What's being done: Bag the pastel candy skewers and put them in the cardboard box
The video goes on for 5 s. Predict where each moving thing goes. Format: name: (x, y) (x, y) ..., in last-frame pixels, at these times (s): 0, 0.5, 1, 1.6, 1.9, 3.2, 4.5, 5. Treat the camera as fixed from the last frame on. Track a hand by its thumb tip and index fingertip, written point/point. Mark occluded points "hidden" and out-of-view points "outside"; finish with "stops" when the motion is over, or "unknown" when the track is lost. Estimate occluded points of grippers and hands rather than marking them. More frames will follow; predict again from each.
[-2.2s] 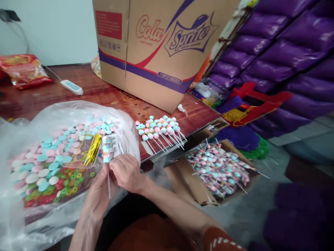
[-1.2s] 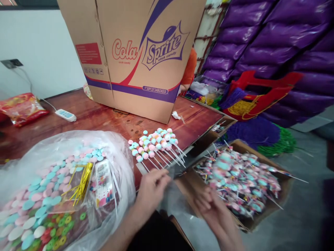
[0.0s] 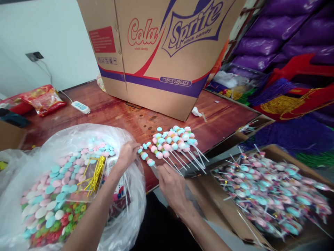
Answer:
left hand: (139, 147)/(143, 149) (136, 148)/(140, 149) (139, 149)/(142, 150) (139, 149)/(141, 151) (140, 146)/(139, 146) (143, 145)/(149, 145) (144, 136)/(147, 135) (159, 129)/(160, 128)
right hand: (161, 168)/(158, 175) (158, 171)/(156, 177) (153, 169)/(149, 174) (150, 167)/(149, 169) (165, 164)/(164, 160) (166, 166)/(162, 170) (164, 164)/(163, 166) (174, 154)/(173, 156)

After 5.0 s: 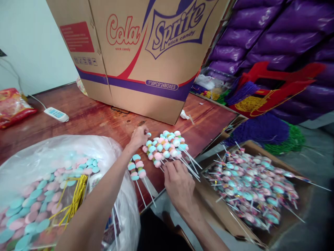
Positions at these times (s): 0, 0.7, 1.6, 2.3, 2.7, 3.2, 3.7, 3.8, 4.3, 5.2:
pink and blue candy skewer: (152, 157) (149, 164) (145, 160) (142, 162) stops
left hand: (148, 136)/(149, 135) (142, 154)/(140, 150) (140, 151)/(143, 152) (139, 151)/(141, 154) (137, 151)/(139, 152) (138, 152)/(142, 152) (139, 153)/(143, 154) (139, 152)/(142, 155) (139, 153)/(141, 156) (144, 139)/(147, 140)
right hand: (166, 164)/(165, 167) (166, 181)/(162, 186) (161, 178)/(156, 182) (156, 178)/(152, 184) (158, 179)/(156, 187) (159, 178)/(157, 187) (157, 176)/(153, 182) (156, 176)/(152, 182) (149, 175)/(148, 182) (183, 160)/(180, 163)

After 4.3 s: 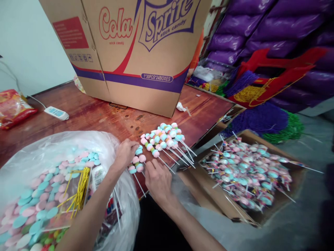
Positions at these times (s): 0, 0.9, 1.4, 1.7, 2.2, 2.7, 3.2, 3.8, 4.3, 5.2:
pink, blue and white candy skewer: (150, 147) (150, 147) (152, 150) (153, 150) (163, 166) (160, 168) (157, 167) (149, 158) (131, 144) (131, 144)
blue and orange candy skewer: hidden hidden hidden hidden hidden hidden hidden hidden (157, 139) (163, 149)
left hand: (137, 145)/(140, 148) (142, 131)/(145, 133) (137, 132)/(139, 133) (142, 143)/(142, 137) (150, 156)/(153, 159) (150, 157)/(154, 163) (153, 158)/(155, 160) (146, 149)/(149, 150) (130, 132)/(131, 129) (151, 133)/(154, 137)
right hand: (148, 164)/(147, 170) (178, 148)/(176, 151) (167, 163)/(162, 165) (166, 162)/(162, 164) (178, 181)/(174, 183) (177, 181)/(174, 189) (173, 179)/(169, 188) (161, 172)/(155, 174) (172, 151)/(170, 150) (180, 166)/(176, 166)

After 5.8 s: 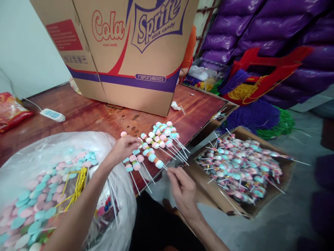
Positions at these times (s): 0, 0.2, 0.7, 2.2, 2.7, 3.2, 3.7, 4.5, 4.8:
blue and orange candy skewer: (152, 158) (155, 163) (159, 169) (153, 164) (139, 148) hidden hidden hidden hidden
left hand: (140, 144)/(144, 146) (142, 155)/(148, 151) (148, 160)/(151, 161) (149, 160)/(151, 163) (136, 138)/(136, 131) (145, 133)/(145, 138) (145, 134)/(146, 138) (153, 129)/(153, 127) (153, 130)/(153, 131)
right hand: (170, 173)/(166, 173) (173, 179)/(169, 179) (177, 186)/(173, 187) (166, 178)/(164, 188) (153, 160)/(151, 160) (162, 151)/(160, 153) (158, 150)/(156, 152) (175, 152)/(174, 150) (172, 151)/(169, 153)

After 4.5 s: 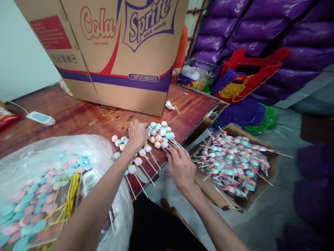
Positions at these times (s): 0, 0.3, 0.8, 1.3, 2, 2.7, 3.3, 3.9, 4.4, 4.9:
pastel candy skewer: hidden hidden hidden hidden (159, 133) (159, 133) (159, 133) (158, 134) (154, 137) (153, 136)
left hand: (148, 130)/(148, 128) (148, 131)/(148, 131) (141, 133)/(144, 132) (145, 132)/(148, 131) (146, 135)/(149, 138) (147, 136)/(148, 141) (151, 122)/(153, 124) (144, 129)/(146, 129) (145, 130)/(149, 131) (146, 130)/(150, 130)
right hand: (170, 153)/(169, 151) (168, 152)/(165, 153) (162, 155)/(159, 157) (166, 151)/(163, 153) (162, 153)/(158, 156) (156, 150)/(151, 150) (177, 143)/(174, 140) (170, 144)/(166, 145) (165, 145)/(160, 145) (162, 143)/(160, 146)

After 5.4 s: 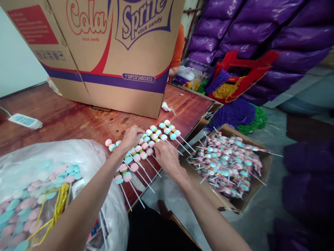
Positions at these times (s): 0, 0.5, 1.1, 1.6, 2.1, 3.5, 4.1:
dark brown cloth: hidden hidden hidden hidden (153, 189) (154, 208) (152, 196)
left hand: (141, 134)/(146, 136) (142, 135)/(146, 139) (133, 134)/(133, 135) (119, 208)/(130, 211) (161, 214)/(156, 202) (169, 220)/(165, 200) (152, 201)/(161, 192)
right hand: (156, 147)/(153, 149) (153, 147)/(149, 148) (158, 153)/(156, 154) unknown

